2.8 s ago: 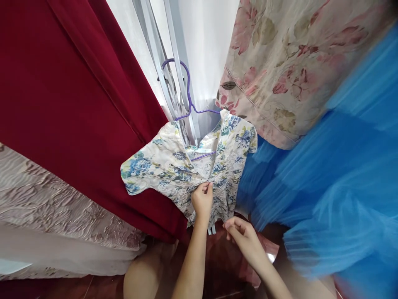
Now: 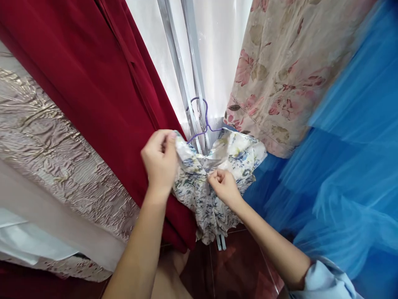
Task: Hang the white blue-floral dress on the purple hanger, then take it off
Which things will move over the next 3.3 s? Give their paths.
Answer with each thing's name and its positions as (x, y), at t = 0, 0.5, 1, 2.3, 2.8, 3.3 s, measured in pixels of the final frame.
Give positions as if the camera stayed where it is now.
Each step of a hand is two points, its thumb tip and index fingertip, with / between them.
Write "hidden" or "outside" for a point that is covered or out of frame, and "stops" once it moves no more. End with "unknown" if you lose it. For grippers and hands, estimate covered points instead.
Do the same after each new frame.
white blue-floral dress: (210, 184) (227, 187) (245, 192) (264, 245) (216, 233) (183, 212)
left hand: (175, 137)/(178, 139) (170, 183)/(173, 186) (238, 187)/(242, 190) unknown
right hand: (210, 177)/(214, 182) (226, 215)/(230, 220) (233, 215)/(234, 219) (263, 193)/(258, 195) (218, 169)/(213, 159) (212, 172)/(218, 181)

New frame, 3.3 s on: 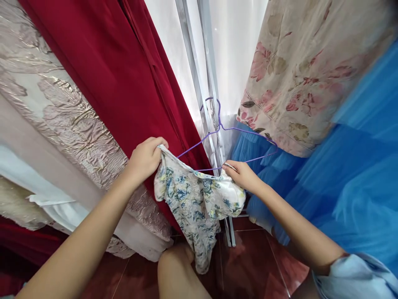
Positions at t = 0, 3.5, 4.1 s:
white blue-floral dress: (196, 203) (209, 194) (203, 190)
left hand: (159, 150)/(168, 151) (192, 227)/(196, 216) (197, 230)/(197, 227)
right hand: (224, 168)/(230, 176) (229, 222)/(228, 216) (217, 209)/(219, 214)

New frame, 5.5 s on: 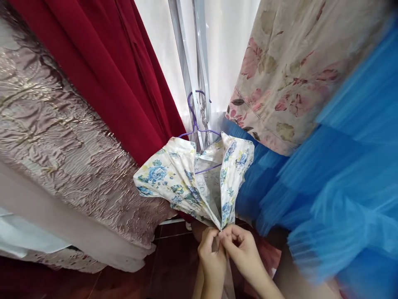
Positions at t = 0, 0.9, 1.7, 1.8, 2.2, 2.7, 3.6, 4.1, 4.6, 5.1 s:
white blue-floral dress: (199, 184) (195, 187) (206, 192) (203, 194) (194, 189) (203, 195) (232, 236) (244, 218) (223, 192) (211, 196)
left hand: (223, 235)/(223, 242) (213, 232)/(213, 240) (199, 155)/(200, 154) (190, 148)/(192, 147) (120, 156)/(119, 157) (165, 190)/(165, 188) (224, 214)/(226, 208) (209, 235)/(212, 231) (198, 215)/(206, 209) (137, 206)/(142, 206)
right hand: (220, 234)/(224, 246) (202, 156)/(202, 165) (203, 162)/(208, 169) (201, 169)/(205, 175) (212, 212)/(216, 216) (219, 221)/(219, 228) (224, 226)/(219, 226) (267, 161)/(272, 166) unknown

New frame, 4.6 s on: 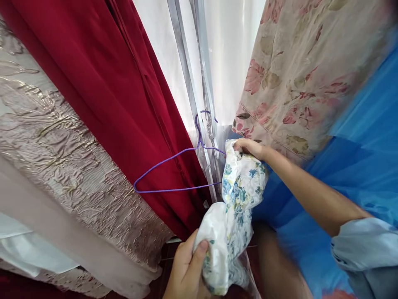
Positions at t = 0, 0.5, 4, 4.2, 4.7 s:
white blue-floral dress: (233, 212) (220, 216) (214, 210) (215, 217) (223, 206)
left hand: (206, 239)/(215, 231) (144, 225)/(150, 225) unknown

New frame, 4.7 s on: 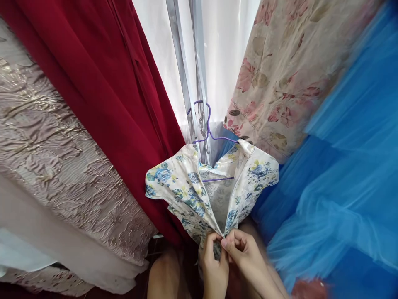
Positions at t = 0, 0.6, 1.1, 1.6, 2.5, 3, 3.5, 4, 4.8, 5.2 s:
white blue-floral dress: (211, 198) (214, 196) (211, 191) (209, 190) (208, 187) (219, 196) (242, 189) (256, 232) (229, 257) (211, 259)
left hand: (224, 242)/(223, 241) (221, 243)/(223, 249) (224, 248)/(224, 257) (227, 243)/(227, 246) (158, 144)/(161, 143) (172, 185)/(173, 190) (238, 197)/(241, 204) (244, 217)/(246, 224) (214, 259)/(213, 262) (214, 265)/(205, 274)
right hand: (221, 238)/(229, 252) (222, 241)/(229, 257) (210, 192)/(216, 206) (212, 166)/(212, 176) (214, 194)/(219, 201) (219, 231)/(225, 238) (232, 228)/(235, 234) (233, 251)/(231, 249) (237, 227)/(232, 242) (226, 254)/(226, 198)

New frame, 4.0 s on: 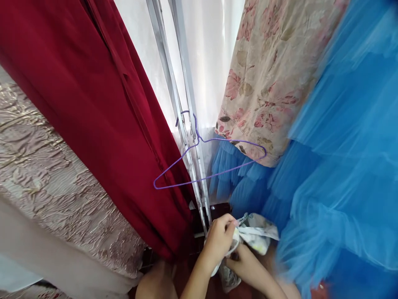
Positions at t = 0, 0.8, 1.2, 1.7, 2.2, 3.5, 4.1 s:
white blue-floral dress: (249, 237) (219, 264) (199, 266) (211, 249) (191, 229) (181, 228) (191, 218)
left hand: (236, 222)/(239, 229) (205, 267)/(205, 270) (201, 273)/(193, 283) (172, 242)/(168, 245) (140, 192)/(149, 185) (154, 172)/(164, 169) (159, 169)/(160, 174)
right hand: (227, 258)/(224, 256) (226, 233)/(221, 248) (213, 261)/(214, 203) (227, 201)/(231, 196) (212, 188)/(211, 189) (206, 200)/(207, 199) (232, 202)/(223, 182)

